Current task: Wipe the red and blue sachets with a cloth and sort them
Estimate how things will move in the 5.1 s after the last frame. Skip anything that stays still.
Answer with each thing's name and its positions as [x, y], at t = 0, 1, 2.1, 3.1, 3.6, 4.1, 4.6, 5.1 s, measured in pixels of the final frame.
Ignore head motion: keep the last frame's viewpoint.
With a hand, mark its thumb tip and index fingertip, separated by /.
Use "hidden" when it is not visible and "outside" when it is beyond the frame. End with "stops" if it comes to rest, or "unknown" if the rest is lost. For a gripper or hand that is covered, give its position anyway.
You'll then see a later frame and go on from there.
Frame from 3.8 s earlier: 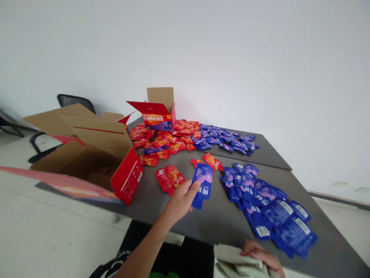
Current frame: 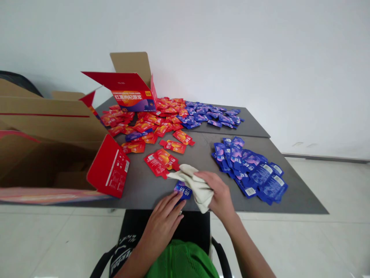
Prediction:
white cloth: [195, 185] [193, 173] [183, 191] [182, 191] [182, 193] [183, 191] [182, 189] [187, 179]
blue sachet: [184, 189] [185, 185] [191, 175] [191, 174] [191, 175] [192, 174] [192, 173] [182, 189]
left hand: [180, 213]/[187, 201] [180, 211]/[185, 207] stops
right hand: [198, 188]/[194, 177] [196, 179]/[189, 169] [190, 191]/[181, 183] [190, 190]/[180, 183] [190, 191]/[179, 185] [191, 191]/[181, 184] [190, 189]/[180, 182] [192, 181]/[183, 173]

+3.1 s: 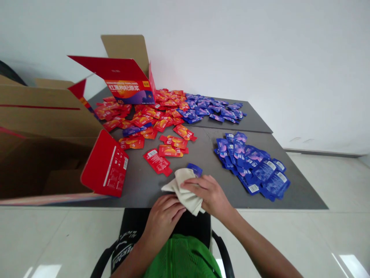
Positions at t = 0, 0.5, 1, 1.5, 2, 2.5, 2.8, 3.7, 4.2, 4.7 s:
white cloth: [185, 189] [185, 192] [186, 189] [185, 188] [190, 177] [210, 167] [220, 184] [223, 185] [200, 169] [198, 172]
blue sachet: [194, 171] [193, 172] [194, 171] [195, 170] [185, 187] [190, 181] [193, 179] [197, 184] [195, 184] [193, 185]
left hand: [184, 206]/[187, 206] [184, 206]/[187, 207] [184, 206]/[187, 207] [184, 206]/[187, 206] [183, 206]/[187, 206] [188, 204]/[190, 199] [198, 190]/[190, 172] [193, 211]/[198, 198] [190, 211]/[199, 208] [189, 210]/[199, 207]
right hand: [194, 189]/[183, 182] [193, 189]/[182, 183] [194, 189]/[183, 182] [193, 187]/[182, 181] [195, 179]/[186, 171] [213, 167]/[207, 157] [222, 184]/[222, 173] [222, 182]/[222, 172] [205, 174]/[199, 166] [202, 175]/[194, 168]

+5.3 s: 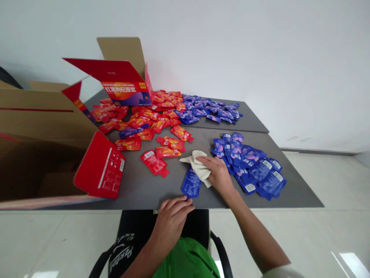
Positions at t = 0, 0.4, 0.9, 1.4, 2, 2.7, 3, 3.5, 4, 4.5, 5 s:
white cloth: [199, 165] [191, 179] [189, 185] [190, 186] [191, 179] [196, 167] [218, 182] [226, 205] [238, 230] [235, 223] [233, 223]
blue sachet: [192, 183] [188, 190] [197, 171] [198, 170] [188, 190] [191, 184] [195, 180] [199, 173] [206, 171] [240, 145] [242, 152]
left hand: [185, 210]/[195, 208] [186, 211]/[195, 209] [186, 211]/[194, 210] [187, 210]/[195, 210] [187, 210]/[195, 209] [188, 210]/[195, 208] [194, 195]/[194, 182] [200, 182]/[196, 178] [208, 162]/[204, 168] [243, 145]/[238, 140] [241, 155]/[237, 149]
right hand: [202, 170]/[195, 162] [197, 181]/[188, 173] [195, 187]/[186, 179] [196, 188]/[187, 180] [196, 183]/[188, 175] [200, 171]/[193, 163] [218, 185]/[218, 173] [225, 202]/[223, 190] [239, 231]/[228, 213] [249, 238]/[227, 216] [248, 230]/[228, 216]

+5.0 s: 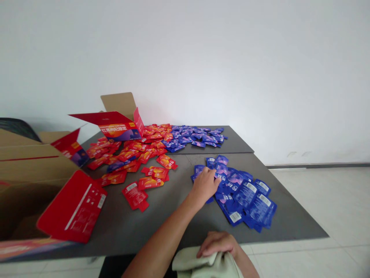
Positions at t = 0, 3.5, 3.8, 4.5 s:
white cloth: [203, 265] hidden hidden [207, 273]
blue sachet: [117, 165] [117, 154] [134, 144] [167, 220]
left hand: [219, 178]/[217, 173] [135, 156]/[131, 153] [131, 144]/[135, 143] [166, 201]/[169, 201]

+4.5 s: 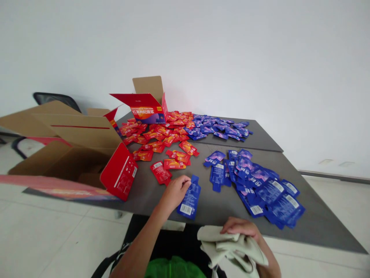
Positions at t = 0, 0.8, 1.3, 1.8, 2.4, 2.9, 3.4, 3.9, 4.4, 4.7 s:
white cloth: [230, 249] [223, 207] [195, 187] [189, 193] [194, 181] [193, 181] [190, 191] [186, 200] [183, 205] [194, 177]
blue sachet: [190, 198] [191, 198] [189, 201] [186, 205] [189, 200] [189, 200] [186, 204] [196, 183] [194, 186] [190, 198]
left hand: [190, 182]/[192, 183] [187, 231]/[193, 219] [184, 225]/[190, 219] [182, 221]/[190, 219] [182, 221]/[189, 220] [182, 221]/[189, 220] [183, 221]/[188, 221] [183, 221]/[187, 222] [182, 220]/[186, 222] [183, 220]/[188, 220]
right hand: [239, 252]/[226, 233] [223, 203]/[223, 193] [200, 191]/[193, 182] [195, 197]/[188, 188] [198, 186]/[192, 178] [197, 188]/[191, 180] [193, 197]/[187, 188] [189, 204]/[182, 194] [189, 211]/[180, 199] [196, 183]/[190, 174]

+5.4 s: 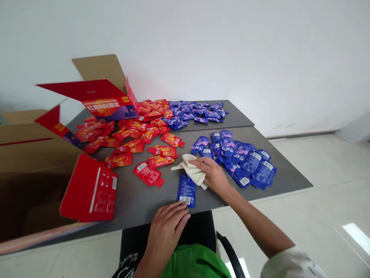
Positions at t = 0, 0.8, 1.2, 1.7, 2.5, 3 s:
white cloth: [193, 169] [229, 197] [229, 197] [186, 200] [188, 174] [187, 179]
blue sachet: [187, 190] [190, 183] [189, 183] [189, 177] [186, 192] [186, 194]
left hand: [187, 213]/[190, 209] [198, 172]/[194, 166] [189, 201]/[196, 199] [188, 221]/[192, 213] [183, 216]/[193, 209] [183, 216]/[192, 209]
right hand: [196, 171]/[189, 162] [230, 199]/[229, 187] [231, 199]/[230, 187] [196, 198]/[186, 191] [193, 179]/[184, 173] [191, 183]/[182, 177]

